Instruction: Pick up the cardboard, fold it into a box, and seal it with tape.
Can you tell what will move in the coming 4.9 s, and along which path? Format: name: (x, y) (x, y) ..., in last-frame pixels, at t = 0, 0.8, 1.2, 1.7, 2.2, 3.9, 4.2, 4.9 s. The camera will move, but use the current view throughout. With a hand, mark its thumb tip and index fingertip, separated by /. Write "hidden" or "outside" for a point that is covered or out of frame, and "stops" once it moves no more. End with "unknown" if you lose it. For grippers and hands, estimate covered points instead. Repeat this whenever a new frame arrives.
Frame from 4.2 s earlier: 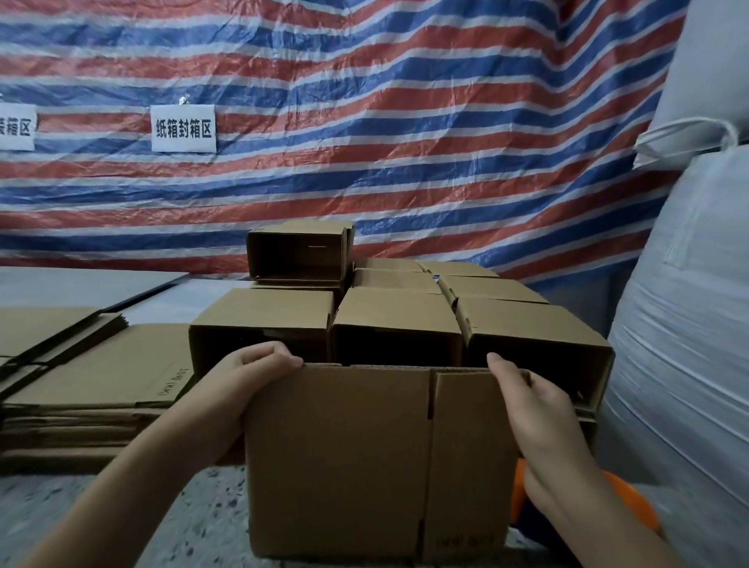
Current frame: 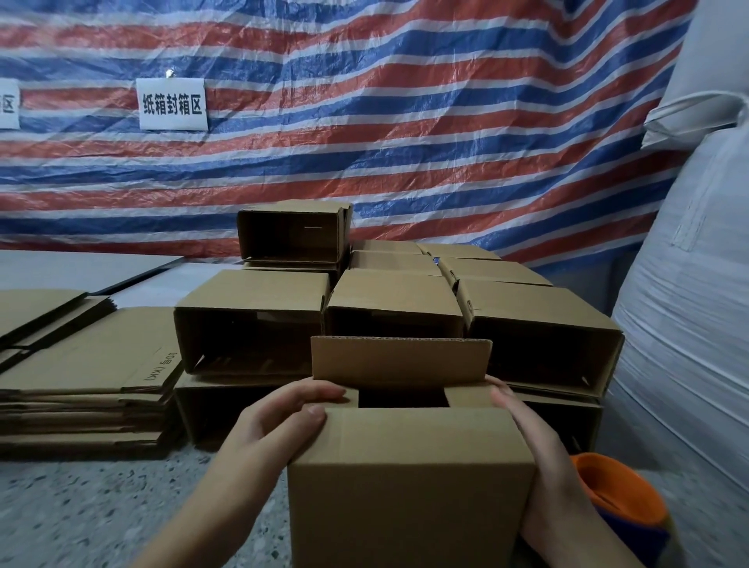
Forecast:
brown cardboard box: (407, 468) (411, 475) (414, 479) (434, 495) (427, 507) (414, 482) stops
orange and blue tape dispenser: (614, 506) (614, 506) (614, 506) (614, 506) (583, 497) (477, 344) (498, 350) (458, 369)
left hand: (317, 414)/(344, 391) (326, 416)/(338, 367) (363, 404)/(383, 379) (476, 479)/(483, 371) (465, 439)/(480, 373) (332, 327)/(342, 342) (300, 328)/(295, 348) (286, 386)/(277, 433)
right hand: (497, 386)/(464, 377) (481, 422)/(473, 416) (479, 410)/(475, 425) (516, 378)/(482, 371) (522, 500)/(567, 503) (391, 273)/(441, 325) (421, 304)/(437, 320) (368, 313)/(432, 338)

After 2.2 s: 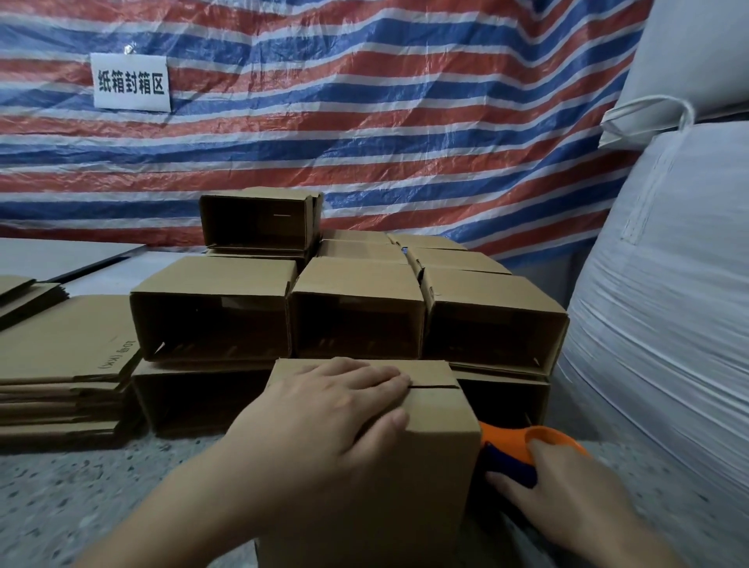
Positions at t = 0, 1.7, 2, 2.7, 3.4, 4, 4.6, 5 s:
brown cardboard box: (380, 474) (370, 454) (370, 454) (370, 454) (370, 462) (358, 466) (362, 465) (360, 459)
orange and blue tape dispenser: (527, 463) (420, 315) (446, 325) (403, 339) (397, 345) (392, 347) (406, 343) (514, 349)
left hand: (415, 408)/(433, 350) (293, 310)/(302, 323) (261, 310)/(254, 328) (247, 367)/(237, 413) (264, 381)/(263, 444) (262, 404)/(259, 354) (320, 402)/(313, 329) (340, 433)/(323, 335)
right hand: (476, 470)/(516, 471) (349, 254)/(401, 307) (382, 287)/(399, 304) (328, 294)/(392, 320) (328, 294)/(386, 319) (331, 298)/(389, 322) (333, 292)/(393, 315) (420, 310)/(477, 329)

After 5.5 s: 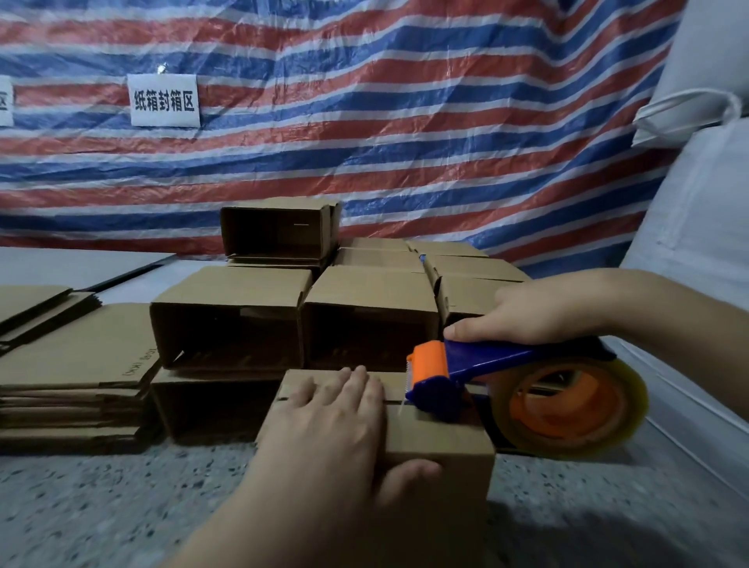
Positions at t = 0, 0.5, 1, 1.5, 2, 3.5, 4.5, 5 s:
brown cardboard box: (392, 468) (405, 456) (342, 449) (346, 430) (344, 441) (375, 471) (346, 511) (331, 540)
orange and blue tape dispenser: (532, 390) (605, 409) (602, 420) (616, 428) (546, 462) (552, 512) stops
left hand: (441, 464)/(393, 355) (440, 473)/(408, 351) (509, 460)/(472, 360) (524, 482)/(487, 362) (525, 470)/(500, 368) (302, 381)/(299, 323) (287, 406)/(272, 467) (226, 450)/(238, 458)
right hand: (428, 324)/(497, 361) (501, 342)/(573, 385) (509, 344)/(561, 396) (502, 399)/(570, 393) (510, 471)/(545, 471) (487, 350)/(437, 325) (410, 404)/(412, 451) unknown

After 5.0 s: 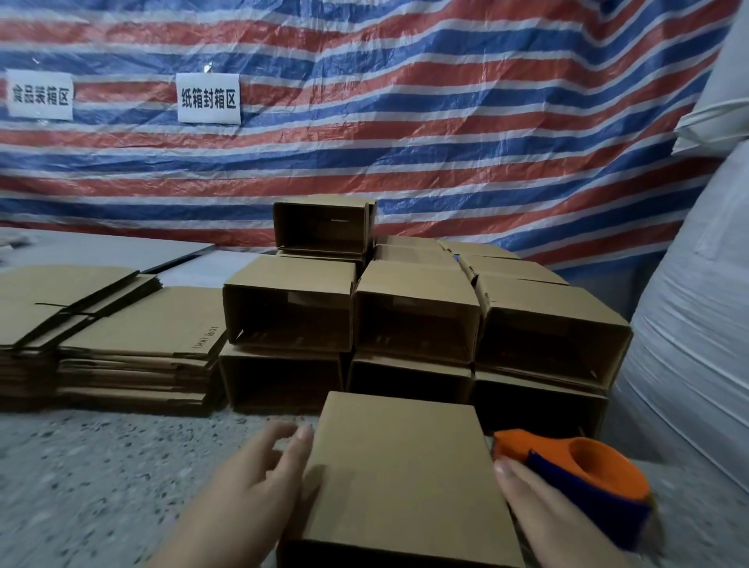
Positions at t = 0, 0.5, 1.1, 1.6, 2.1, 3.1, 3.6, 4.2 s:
brown cardboard box: (400, 486) (454, 196) (432, 194) (414, 226) stops
brown cardboard box: (152, 322) (152, 322) (152, 322) (152, 322) (152, 322) (152, 322) (146, 324) (123, 321)
left hand: (303, 409)/(308, 419) (428, 184)/(379, 97) (397, 176)/(401, 177) (389, 217)/(388, 189) (406, 185)/(394, 198) (183, 309)/(173, 298) (213, 359)/(191, 332) (153, 337)/(165, 303)

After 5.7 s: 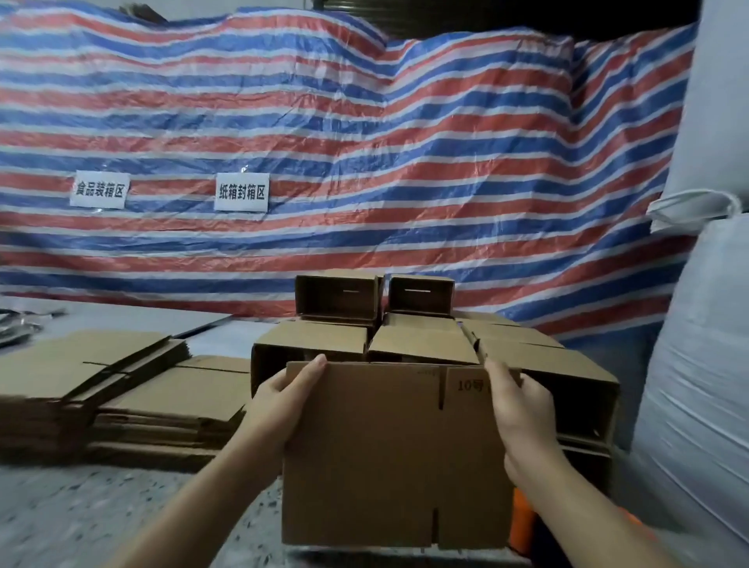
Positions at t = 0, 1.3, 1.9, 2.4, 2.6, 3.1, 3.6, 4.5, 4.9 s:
brown cardboard box: (398, 454) (394, 477) (410, 494) (420, 491) (422, 490) (422, 490) (420, 489) (417, 490) (416, 496)
left hand: (327, 354)/(326, 374) (324, 365)/(345, 362) (314, 364)/(355, 373) (335, 380)/(376, 403) (340, 384)/(375, 408) (368, 413)/(349, 381) (359, 410)/(379, 422) (348, 400)/(380, 414) (355, 409)/(363, 409)
right hand: (487, 358)/(483, 381) (494, 371)/(479, 400) (483, 375)/(441, 415) (505, 386)/(463, 408) (509, 394)/(466, 416) (505, 395)/(469, 414) (505, 401)/(461, 424) (478, 413)/(463, 430) (479, 409)/(453, 405)

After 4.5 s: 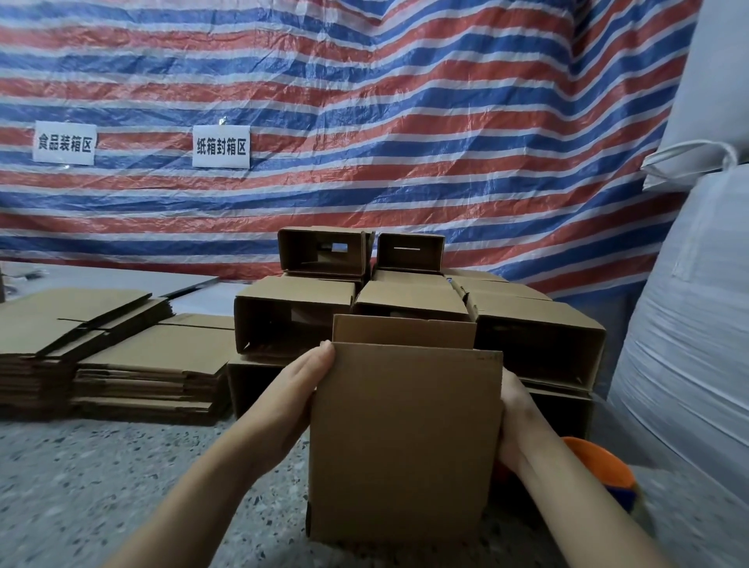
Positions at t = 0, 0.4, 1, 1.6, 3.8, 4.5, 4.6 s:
brown cardboard box: (404, 431) (403, 437) (403, 446) (402, 452) (407, 448) stops
orange and blue tape dispenser: (591, 474) (591, 474) (591, 474) (591, 474) (439, 313) (428, 311) (448, 315)
left hand: (333, 345)/(367, 360) (342, 356)/(349, 356) (340, 352)/(351, 329) (430, 376)/(428, 341) (350, 283)/(387, 323) (346, 306)/(359, 316) (329, 309)/(341, 318)
right hand: (465, 360)/(450, 376) (466, 354)/(441, 353) (471, 358)/(451, 362) (468, 358)/(453, 373) (418, 253)/(422, 284) (406, 257)/(428, 295) (406, 265)/(431, 297)

